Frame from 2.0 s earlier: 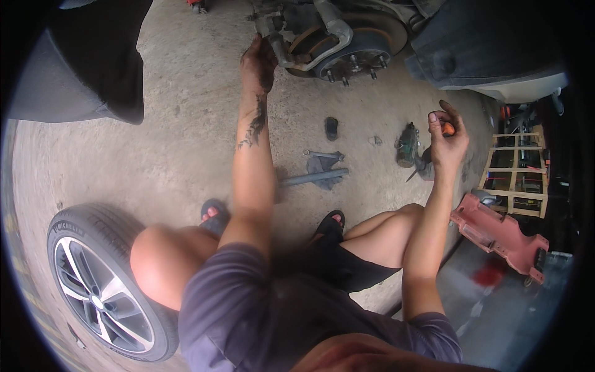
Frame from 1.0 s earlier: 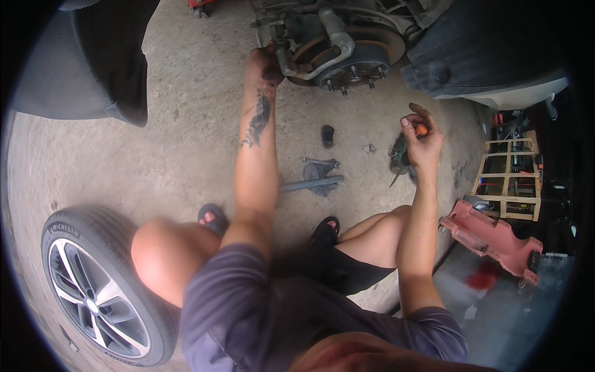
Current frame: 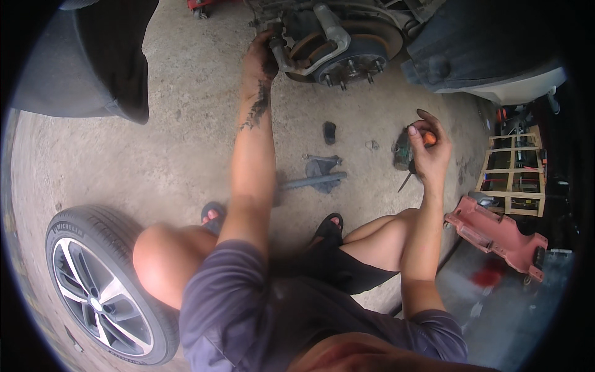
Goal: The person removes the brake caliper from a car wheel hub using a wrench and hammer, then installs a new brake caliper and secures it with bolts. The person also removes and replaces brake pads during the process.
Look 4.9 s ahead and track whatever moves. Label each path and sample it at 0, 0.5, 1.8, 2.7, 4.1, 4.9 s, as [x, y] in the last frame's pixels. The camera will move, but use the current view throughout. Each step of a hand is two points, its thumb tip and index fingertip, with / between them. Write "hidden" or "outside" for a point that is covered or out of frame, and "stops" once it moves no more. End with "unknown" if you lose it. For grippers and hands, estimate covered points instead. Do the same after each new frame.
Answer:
orange-handled screwdriver: [427, 141] [437, 149] [414, 140] [409, 136] [411, 141] [411, 141]
left hand: [268, 32]/[278, 29] [265, 44]/[279, 37] [269, 32]/[280, 30] [268, 43]/[282, 37] [267, 40]/[274, 36] [266, 37]/[280, 31]
right hand: [412, 129]/[420, 113] [421, 135]/[430, 120] [396, 130]/[405, 113] [391, 126]/[399, 109] [393, 132]/[402, 113] [394, 132]/[401, 114]

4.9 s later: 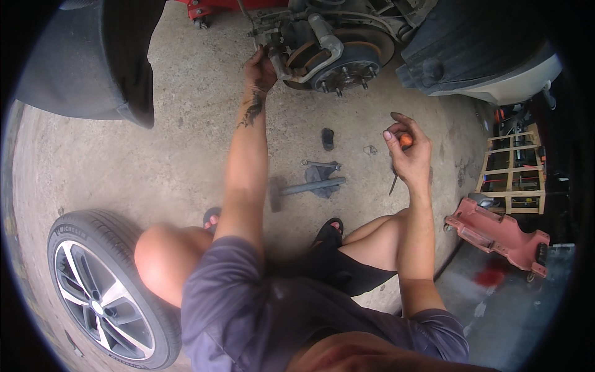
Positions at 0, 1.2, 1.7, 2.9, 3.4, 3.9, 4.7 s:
left hand: [262, 46]/[276, 40] [270, 41]/[275, 40] [290, 20]/[290, 20] outside/[312, 2] [304, 7]/[314, 13] [305, 6]/[310, 10] [302, 5]/[312, 6]
right hand: [387, 134]/[394, 117] [383, 134]/[389, 116] [379, 132]/[386, 114] [377, 138]/[383, 120] [377, 138]/[384, 118] [375, 136]/[382, 117] [378, 141]/[385, 122]

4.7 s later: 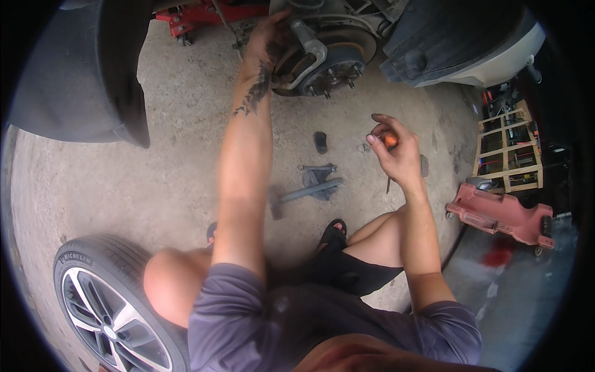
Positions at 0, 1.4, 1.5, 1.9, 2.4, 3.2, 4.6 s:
orange-handled screwdriver: [390, 142] [424, 146] [422, 145] [418, 143] [419, 140] [439, 141] [420, 176]
left hand: [284, 14]/[293, 14] [285, 12]/[285, 15] [289, 13]/[290, 17] [288, 12]/[298, 14] [285, 19]/[291, 18] [294, 5]/[285, 9] [265, 14]/[268, 10]
right hand: [371, 138]/[376, 118] [407, 135]/[413, 118] [405, 135]/[412, 118] [402, 133]/[408, 116] [403, 132]/[409, 115] [423, 126]/[431, 110] [413, 153]/[415, 150]

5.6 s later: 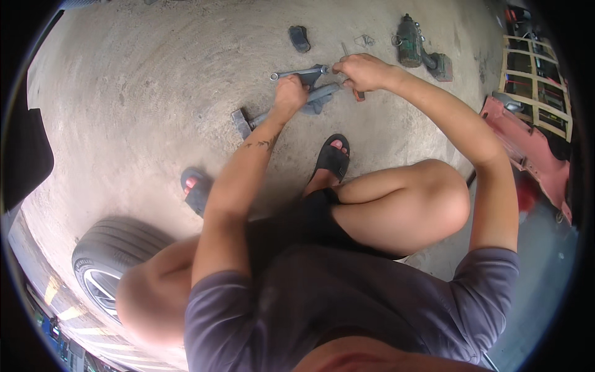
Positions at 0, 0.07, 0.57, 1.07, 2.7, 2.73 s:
orange-handled screwdriver: [356, 87] [354, 86] [344, 80] stops
grey-blue rag: [315, 91] [315, 91] [382, 50] [366, 65] [355, 18] [348, 15]
worn brake pad: [298, 38] [298, 38] [296, 33] [302, 39] outside outside
worn brake pad with orange edge: hidden hidden hidden [296, 39] outside outside
left hand: [308, 91]/[301, 86] [306, 78]/[299, 79] [317, 34]/[307, 39] [308, 35]/[303, 36] outside outside
right hand: [347, 83]/[338, 69] [347, 84]/[337, 70] [400, 54]/[368, 37] [366, 61]/[368, 63] outside outside

